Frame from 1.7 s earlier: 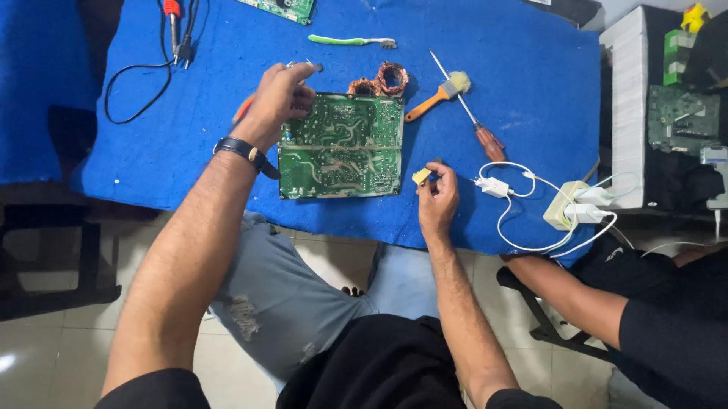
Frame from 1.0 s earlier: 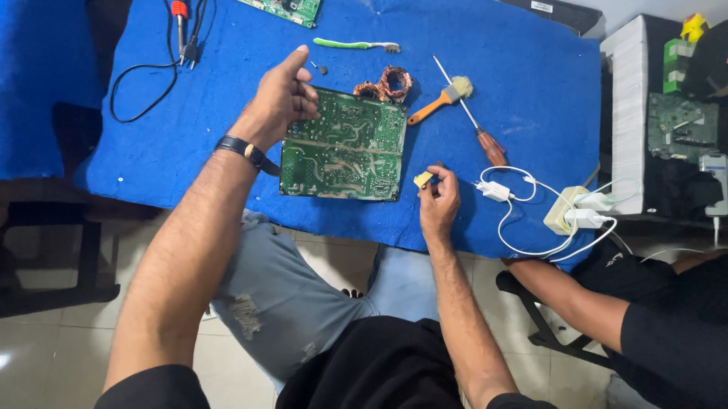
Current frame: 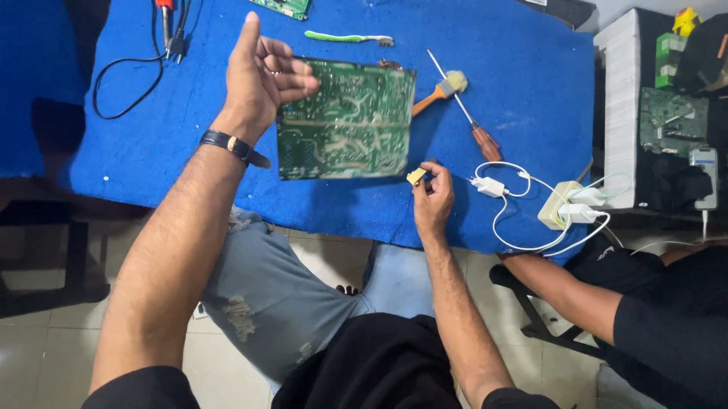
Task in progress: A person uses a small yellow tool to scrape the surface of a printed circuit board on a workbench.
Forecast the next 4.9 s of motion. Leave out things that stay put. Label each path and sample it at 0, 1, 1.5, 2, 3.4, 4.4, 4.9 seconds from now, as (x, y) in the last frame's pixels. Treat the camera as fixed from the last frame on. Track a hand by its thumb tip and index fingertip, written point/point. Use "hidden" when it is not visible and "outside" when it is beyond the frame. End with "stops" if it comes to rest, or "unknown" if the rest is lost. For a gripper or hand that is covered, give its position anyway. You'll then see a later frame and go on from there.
small yellow scraper tool: (419, 175) (438, 173) (444, 166) (414, 123) (412, 118) (406, 123) (441, 142)
left hand: (250, 19)/(288, 53) (307, 91)/(303, 108) (306, 109)/(289, 111) (308, 114)/(291, 130) (305, 115)/(298, 119) (319, 120)/(289, 112) (313, 116)/(293, 126)
right hand: (419, 179)/(423, 167) (431, 171)/(429, 167) (441, 164)/(435, 168) (403, 123)/(405, 130) (390, 117)/(390, 122) (381, 123)/(381, 152) (419, 133)/(423, 134)

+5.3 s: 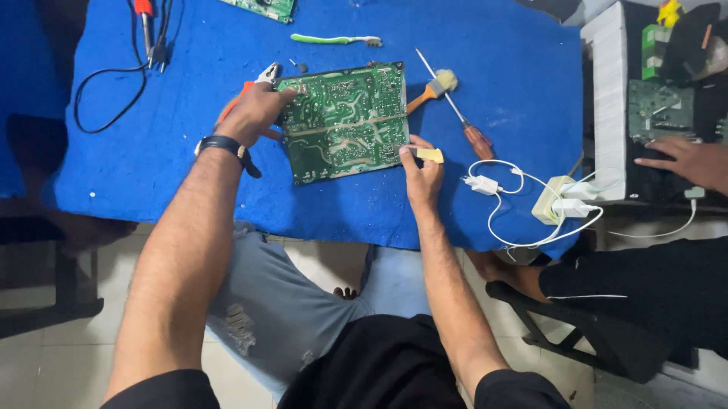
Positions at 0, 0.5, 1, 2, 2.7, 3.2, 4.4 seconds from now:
small yellow scraper tool: (424, 153) (437, 156) (446, 158) stops
left hand: (303, 91)/(284, 96) (297, 80)/(286, 75) (297, 84)/(298, 83) (302, 91)/(301, 84) (299, 93)/(299, 91) (297, 99)/(295, 91) (296, 103)/(292, 97)
right hand: (401, 151)/(404, 149) (410, 150)/(411, 146) (424, 151)/(417, 147) stops

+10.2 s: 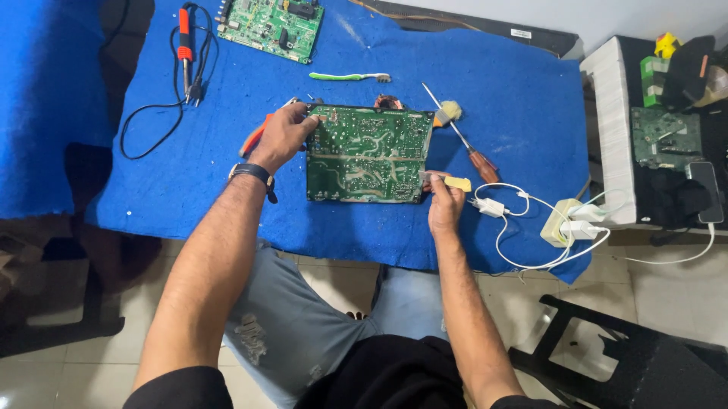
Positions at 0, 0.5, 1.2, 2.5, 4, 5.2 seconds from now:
left hand: (320, 118)/(318, 117) (317, 130)/(311, 130) (316, 133)/(310, 132) (329, 128)/(314, 131) (338, 112)/(329, 103) (338, 154)/(315, 128)

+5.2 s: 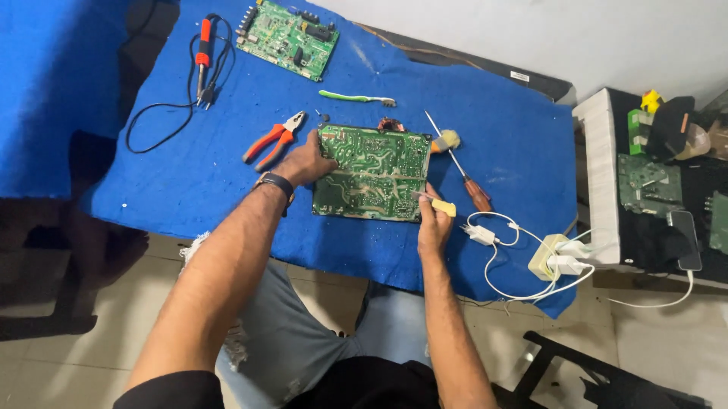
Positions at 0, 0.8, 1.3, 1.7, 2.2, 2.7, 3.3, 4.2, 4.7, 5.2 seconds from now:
small yellow scraper tool: (439, 204) (439, 205) (438, 205) (437, 207) (439, 207) (433, 213) (421, 212) (416, 220) (405, 216) (395, 214)
left hand: (342, 166)/(322, 140) (342, 164)/(321, 145) (342, 165)/(320, 145) (342, 163)/(320, 140) (343, 165)/(321, 145) (341, 163)/(320, 146) (342, 164)/(319, 149) (330, 176)/(315, 188) stops
right hand: (421, 198)/(426, 186) (421, 198)/(427, 186) (421, 198)/(425, 188) (422, 199)/(425, 191) (422, 198)/(426, 188) (416, 198)/(418, 198) (399, 200)/(399, 202) (397, 213)/(398, 215) (384, 212)/(385, 214) (378, 210)/(378, 209)

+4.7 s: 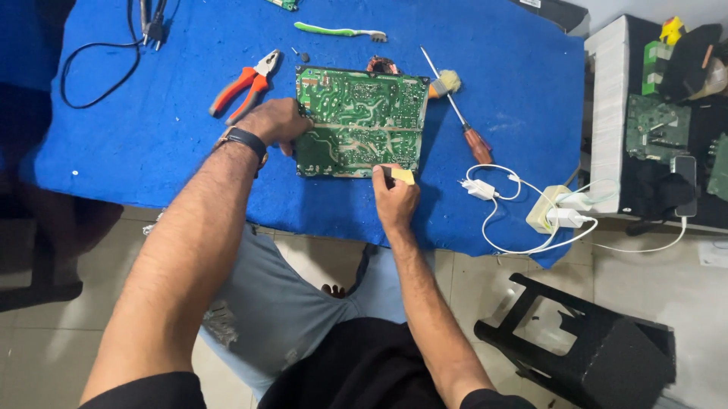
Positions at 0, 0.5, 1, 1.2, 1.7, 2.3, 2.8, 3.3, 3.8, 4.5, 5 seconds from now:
left hand: (311, 127)/(293, 144) (311, 129)/(292, 145) (312, 129)/(291, 142) (311, 131)/(292, 145) (311, 132)/(293, 139) (315, 132)/(292, 137) (315, 132)/(292, 140) (313, 130)/(289, 133) (307, 125)/(285, 141) (305, 100)/(294, 93) (305, 88)/(300, 75)

